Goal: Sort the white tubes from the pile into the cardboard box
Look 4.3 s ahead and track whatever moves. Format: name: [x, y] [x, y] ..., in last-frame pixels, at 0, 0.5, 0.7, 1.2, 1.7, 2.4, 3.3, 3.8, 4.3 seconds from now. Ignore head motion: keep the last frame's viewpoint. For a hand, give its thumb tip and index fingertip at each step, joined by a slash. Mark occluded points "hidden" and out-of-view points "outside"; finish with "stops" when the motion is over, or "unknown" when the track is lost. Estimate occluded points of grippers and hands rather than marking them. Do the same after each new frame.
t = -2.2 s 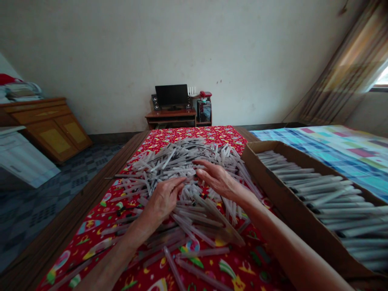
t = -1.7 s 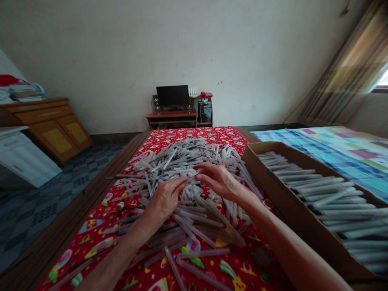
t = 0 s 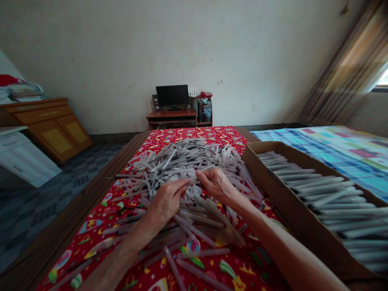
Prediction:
translucent white pen tube: [192, 182] [189, 180] [170, 171] [157, 173] [150, 170] [145, 171] [210, 173] hidden hidden
left hand: [185, 186]/[194, 182] [183, 184]/[189, 181] [178, 177]/[176, 176] [163, 173]/[157, 173] [158, 169]/[149, 172] [159, 171]/[151, 174] [168, 168]/[167, 164] [172, 174]/[173, 172] [178, 187]/[183, 187]
right hand: [197, 172]/[208, 190] [199, 171]/[198, 185] [202, 184]/[203, 189] [205, 188]/[202, 183] [181, 184]/[185, 186] [181, 195]/[181, 201] [222, 185]/[214, 184] unknown

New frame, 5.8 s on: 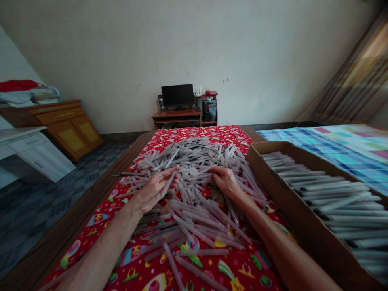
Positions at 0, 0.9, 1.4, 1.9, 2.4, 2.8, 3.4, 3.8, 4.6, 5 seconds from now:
translucent white pen tube: [168, 184] [173, 188] [167, 185] [174, 172] [175, 174] [175, 174] [185, 178] [174, 171] [177, 176] [179, 178]
thin dark pen refill: hidden hidden [195, 157] [202, 147] [202, 159] [204, 159] [191, 173] hidden hidden hidden
left hand: [177, 181]/[180, 169] [179, 185]/[167, 192] [174, 184]/[169, 194] [174, 176]/[178, 173] [173, 176]/[178, 172] [174, 177]/[179, 172] [182, 183]/[189, 182] [175, 174]/[178, 173] [178, 175]/[183, 177] [182, 179]/[185, 182]
right hand: [214, 175]/[206, 174] [214, 176]/[206, 174] [200, 163]/[197, 162] [211, 151]/[210, 151] [221, 153]/[218, 153] [223, 153]/[219, 153] [199, 168]/[194, 163] [218, 167]/[217, 171] [212, 180]/[210, 183] [201, 169]/[200, 175]

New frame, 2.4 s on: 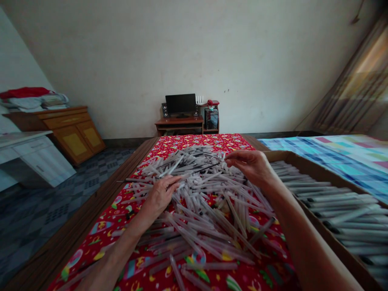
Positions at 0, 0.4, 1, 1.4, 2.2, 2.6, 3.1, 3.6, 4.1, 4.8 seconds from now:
translucent white pen tube: [180, 182] [180, 181] [191, 186] [180, 179] [183, 183] [185, 185] [191, 188] stops
thin dark pen refill: [208, 167] [211, 168] [198, 181] hidden hidden hidden hidden hidden hidden hidden
left hand: [179, 184]/[183, 179] [180, 184]/[185, 180] [188, 191]/[194, 190] [181, 181]/[184, 180] [185, 182]/[188, 185] [188, 187]/[191, 190] [191, 190]/[195, 190] stops
right hand: [227, 162]/[224, 161] [229, 162]/[225, 161] [206, 176]/[201, 171] [223, 175]/[222, 179] [217, 189]/[214, 191] [207, 177]/[206, 183] [203, 183]/[197, 182] [203, 183]/[198, 183] [198, 180]/[199, 185] [200, 178]/[200, 188]

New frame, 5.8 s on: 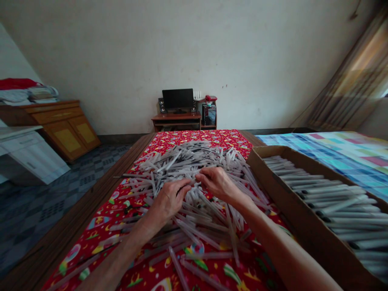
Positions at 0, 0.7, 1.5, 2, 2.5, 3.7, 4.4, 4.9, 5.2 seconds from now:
translucent white pen tube: [192, 184] [189, 180] [152, 171] [147, 169] [144, 168] hidden [318, 180] hidden hidden
left hand: [190, 186]/[194, 185] [187, 182]/[190, 183] [158, 168]/[153, 173] [152, 165]/[146, 173] [151, 163]/[151, 178] [164, 167]/[162, 166] [179, 177]/[179, 178] stops
right hand: [196, 175]/[203, 187] [199, 170]/[200, 186] [186, 185]/[187, 182] [179, 190]/[179, 190] [178, 196]/[178, 202] unknown

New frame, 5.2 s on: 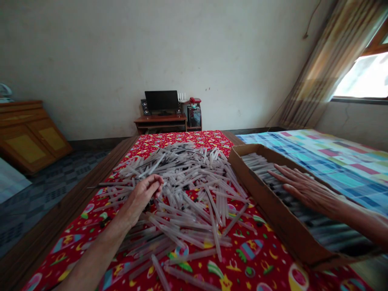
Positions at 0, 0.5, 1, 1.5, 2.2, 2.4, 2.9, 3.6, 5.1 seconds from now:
translucent white pen tube: hidden hidden hidden hidden [158, 183] [150, 169] [150, 169] [153, 176] [162, 183]
left hand: [162, 182]/[163, 184] [162, 182]/[161, 183] [162, 182]/[161, 184] [164, 191]/[168, 190] [161, 186]/[164, 187] [157, 183]/[157, 178] [153, 173]/[158, 176] [152, 173]/[158, 179] [164, 186]/[168, 184]
right hand: [283, 187]/[269, 172] [252, 165]/[245, 156] [269, 140]/[264, 146] [195, 176]/[197, 190] [193, 178]/[196, 187] [200, 183]/[196, 187] [207, 188]/[200, 190] [192, 167]/[190, 168] [205, 166]/[201, 168]

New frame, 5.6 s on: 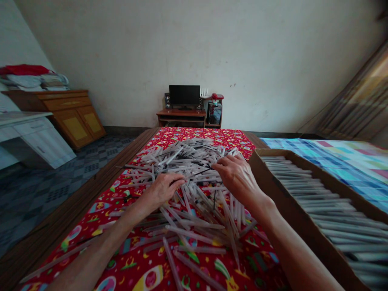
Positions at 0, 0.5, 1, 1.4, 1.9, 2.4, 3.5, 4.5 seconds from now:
translucent white pen tube: [183, 179] [184, 176] [183, 175] [183, 175] [184, 176] [184, 177] [188, 179] [192, 182]
thin dark pen refill: [201, 172] [212, 152] hidden hidden hidden hidden hidden hidden
right hand: [219, 170]/[216, 173] [224, 162]/[220, 160] [211, 181]/[213, 186] [211, 180]/[209, 179] [208, 181]/[206, 179] [203, 181]/[202, 179] [201, 174]/[195, 171] [200, 171]/[203, 193]

